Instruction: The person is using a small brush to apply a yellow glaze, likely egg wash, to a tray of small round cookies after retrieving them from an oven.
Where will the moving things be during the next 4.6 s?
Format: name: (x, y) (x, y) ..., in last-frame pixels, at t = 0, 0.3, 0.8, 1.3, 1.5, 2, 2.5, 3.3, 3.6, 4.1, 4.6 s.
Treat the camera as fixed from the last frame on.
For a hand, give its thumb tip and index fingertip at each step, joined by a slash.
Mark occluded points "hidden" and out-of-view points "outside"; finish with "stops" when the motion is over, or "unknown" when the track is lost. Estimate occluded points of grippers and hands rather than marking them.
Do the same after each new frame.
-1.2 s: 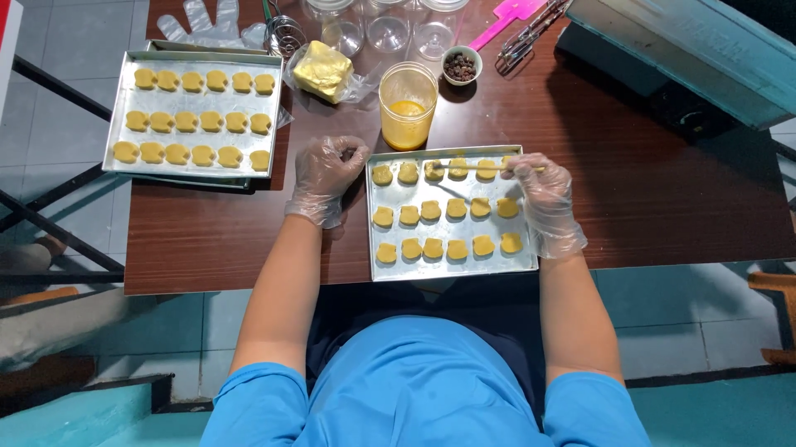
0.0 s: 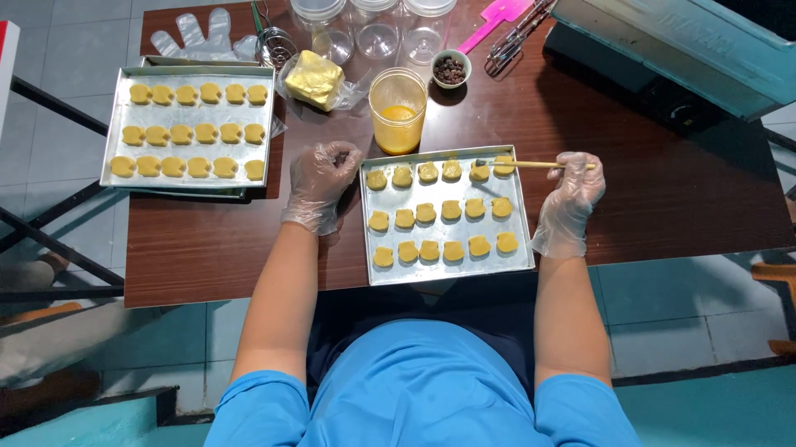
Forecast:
small wooden-handled brush: (536, 164) (538, 161) (537, 163) (557, 129) (482, 92) (401, 85) (398, 67) (449, 83) (451, 91) (444, 88) (512, 120)
right hand: (574, 151)/(563, 160) (577, 150)/(564, 160) (575, 151)/(562, 162) (595, 128)/(585, 133) (523, 64)/(519, 69) (397, 88)/(394, 81) (419, 30)/(415, 40) (483, 63)/(484, 76) (493, 58)/(498, 100) (478, 67)/(483, 94) (545, 96)/(546, 102)

